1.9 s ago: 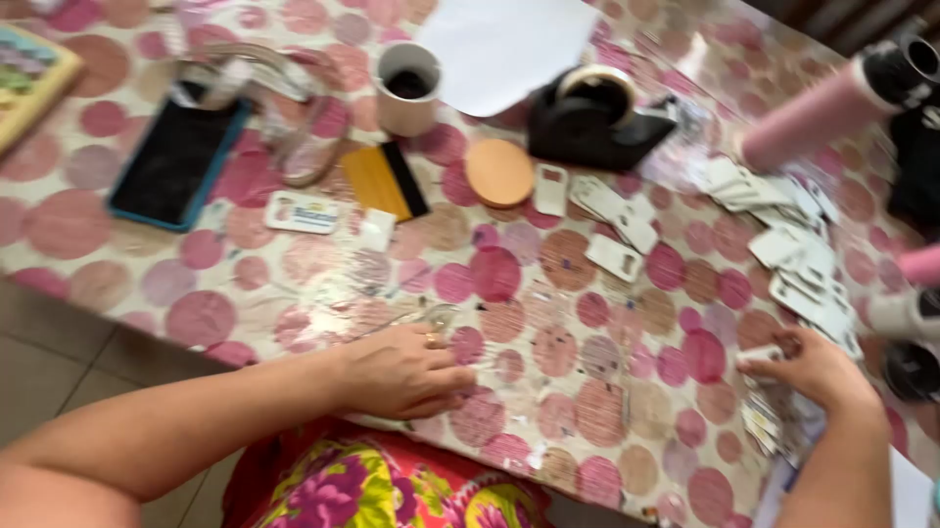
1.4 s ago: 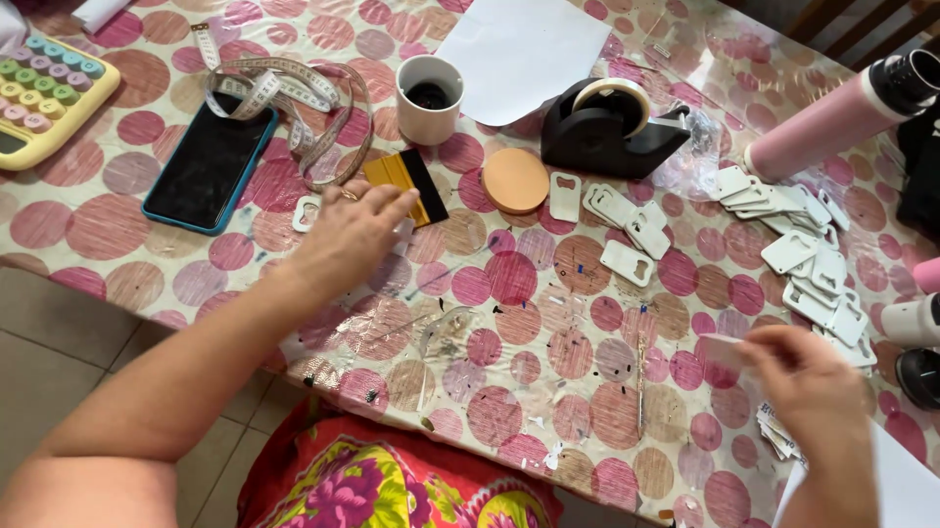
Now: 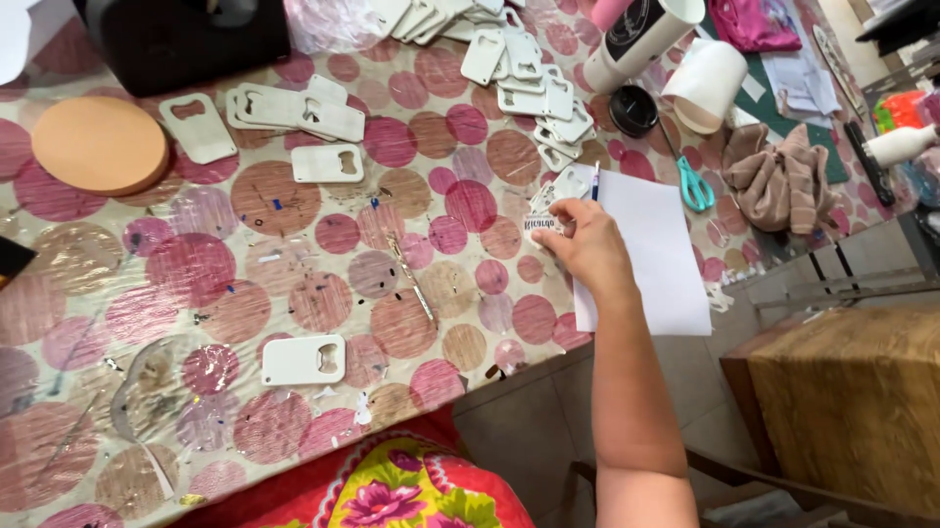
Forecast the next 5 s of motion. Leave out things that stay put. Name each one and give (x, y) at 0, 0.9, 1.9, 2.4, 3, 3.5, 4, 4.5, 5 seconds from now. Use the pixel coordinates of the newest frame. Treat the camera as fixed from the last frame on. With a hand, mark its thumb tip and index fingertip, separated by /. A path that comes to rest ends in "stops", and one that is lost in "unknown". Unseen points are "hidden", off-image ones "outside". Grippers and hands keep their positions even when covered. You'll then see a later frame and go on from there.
white bottle opener blank: (303, 359) hidden (246, 240) (248, 243) (258, 246) stops
printed transfer paper slip: (543, 226) (498, 211) (230, 240) (226, 243) (236, 243) (239, 245) stops
left hand: (75, 374)/(88, 336) (316, 355)/(329, 344) (203, 252)/(190, 214) (206, 255)/(188, 215) (213, 261)/(194, 220) (215, 260)/(197, 222) (216, 259)/(199, 225) (215, 260)/(196, 225) (142, 225)/(192, 225)
right hand: (538, 237)/(550, 213) (503, 206)/(497, 201) (405, 260)/(416, 232) (276, 242)/(254, 181) (273, 250)/(262, 203) (274, 253)/(269, 218) (270, 258)/(263, 218) (276, 255)/(268, 220) (274, 246)/(272, 215)

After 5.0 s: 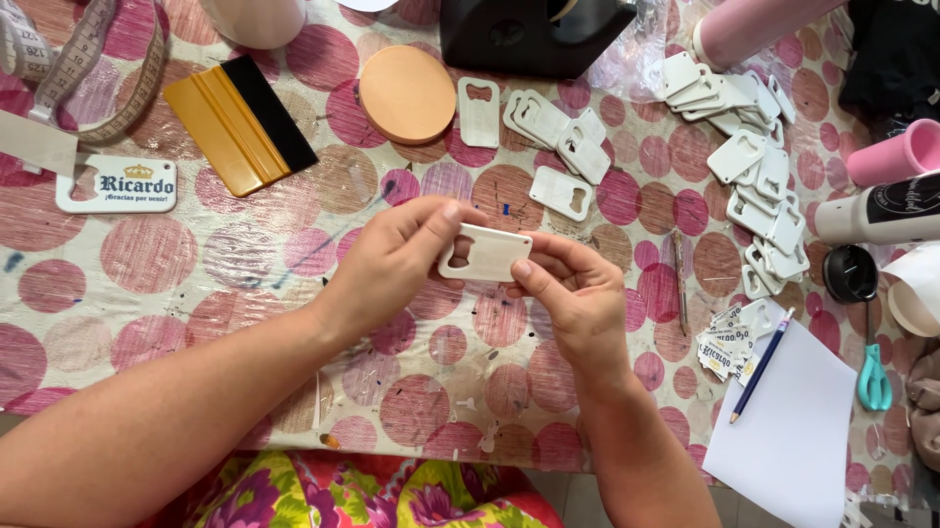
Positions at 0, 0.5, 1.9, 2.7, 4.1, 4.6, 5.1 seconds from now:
left hand: (451, 203)/(478, 218) (489, 265)/(495, 226) (483, 252)/(495, 226) (486, 256)/(494, 227) (496, 263)/(495, 253) stops

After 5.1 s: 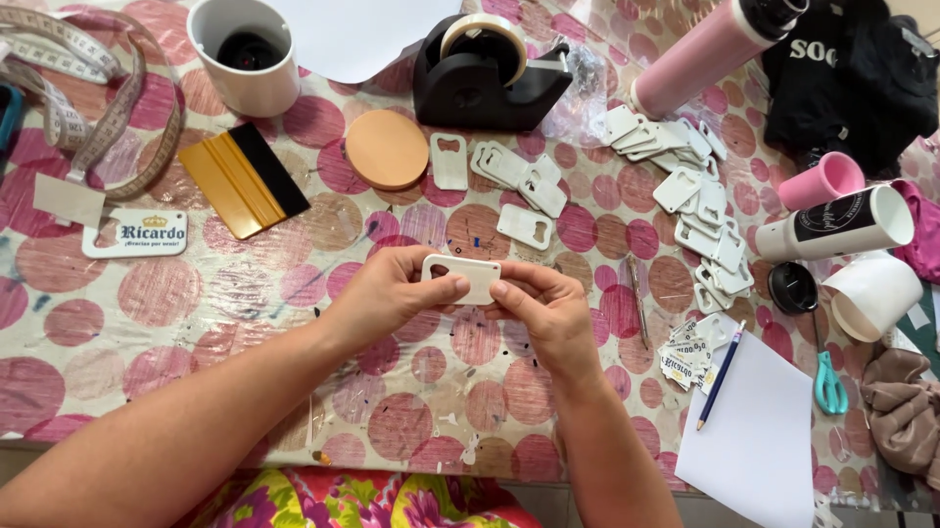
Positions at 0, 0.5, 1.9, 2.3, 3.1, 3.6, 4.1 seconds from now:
white bottle opener blank: (461, 279) (459, 277) (461, 278) (464, 278) (464, 277) (484, 197) hidden
left hand: (467, 283)/(463, 278) (467, 281)/(466, 274) (470, 280)/(468, 272) (465, 270)/(462, 281) (466, 282)/(466, 278) (483, 223)/(450, 219) (486, 94)/(482, 87)
right hand: (495, 287)/(493, 266) (495, 296)/(495, 262) (499, 291)/(500, 254) (497, 290)/(502, 259) (498, 288)/(504, 259) (540, 198)/(530, 179) (550, 65)/(549, 80)

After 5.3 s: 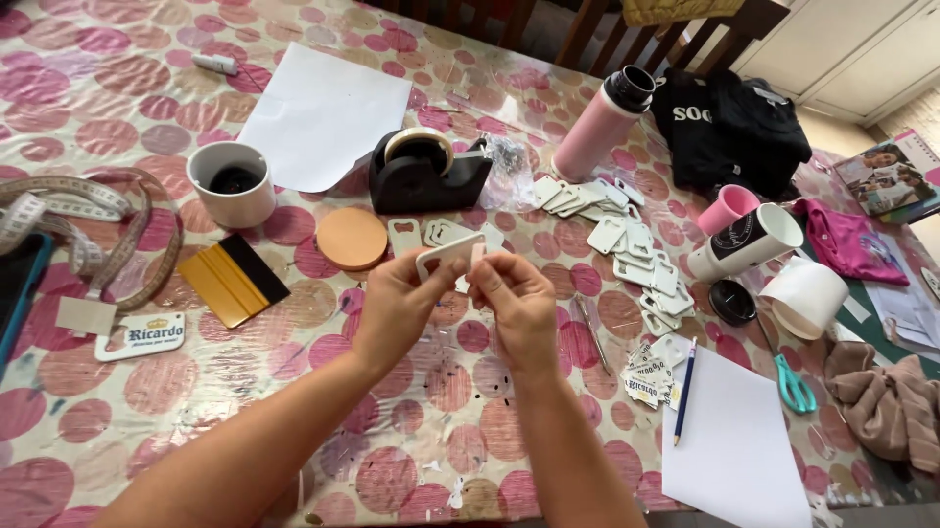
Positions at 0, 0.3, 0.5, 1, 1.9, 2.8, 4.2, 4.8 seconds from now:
white bottle opener blank: (449, 257) (449, 264) (449, 265) (452, 272) (448, 293) (476, 321) (472, 278) (472, 278)
printed transfer paper slip: (460, 257) (460, 263) (460, 264) (463, 269) (459, 292) (486, 322) (479, 280) (479, 280)
left hand: (472, 265)/(467, 273) (466, 276)/(464, 277) (460, 278)/(457, 278) (462, 282)/(461, 275) (454, 294)/(442, 292) (475, 338)/(476, 337) (459, 298)/(445, 276) (456, 295)/(451, 278)
right hand: (482, 268)/(481, 265) (469, 273)/(467, 274) (470, 275)/(467, 278) (467, 277)/(468, 282) (471, 301)/(464, 294) (493, 330)/(492, 306) (592, 241)/(630, 237) (596, 226)/(612, 221)

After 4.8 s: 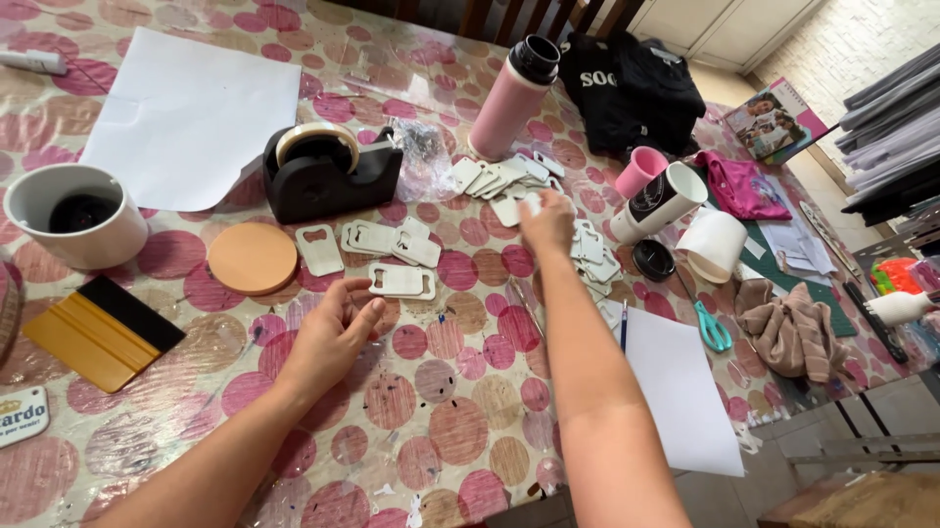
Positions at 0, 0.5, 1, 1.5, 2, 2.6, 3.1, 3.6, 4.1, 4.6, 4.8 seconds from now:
white bottle opener blank: (529, 205) (502, 221) (443, 368) (411, 372) (404, 375) (397, 371) (391, 369) (383, 354) stops
printed transfer paper slip: hidden hidden hidden (587, 369) (606, 356) (531, 337) (401, 368) (394, 353) stops
left hand: (381, 307)/(374, 287) (386, 315)/(380, 295) (424, 380)/(432, 358) (395, 390)/(402, 349) (392, 386)/(396, 350) (389, 386)/(395, 348) (382, 370)/(390, 345) (378, 364)/(378, 331) (369, 358)/(370, 326) stops
right hand: (520, 205)/(535, 198) (497, 229)/(507, 222) (592, 348)/(599, 338) (576, 368)/(584, 365) (618, 359)/(618, 357) (535, 342)/(533, 336) (403, 370)/(402, 345) (414, 365)/(423, 338) (404, 360)/(408, 342) stops

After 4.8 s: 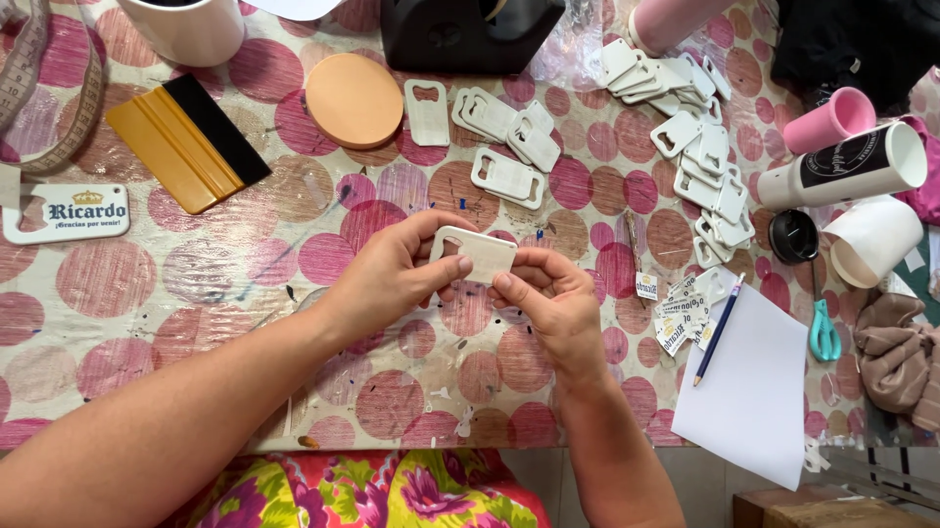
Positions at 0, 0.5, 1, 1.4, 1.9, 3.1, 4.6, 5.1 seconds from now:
left hand: (466, 265)/(474, 229) (467, 266)/(474, 232) (467, 269)/(474, 234) (469, 271)/(477, 236) (470, 276)/(478, 242) (467, 271)/(480, 258) stops

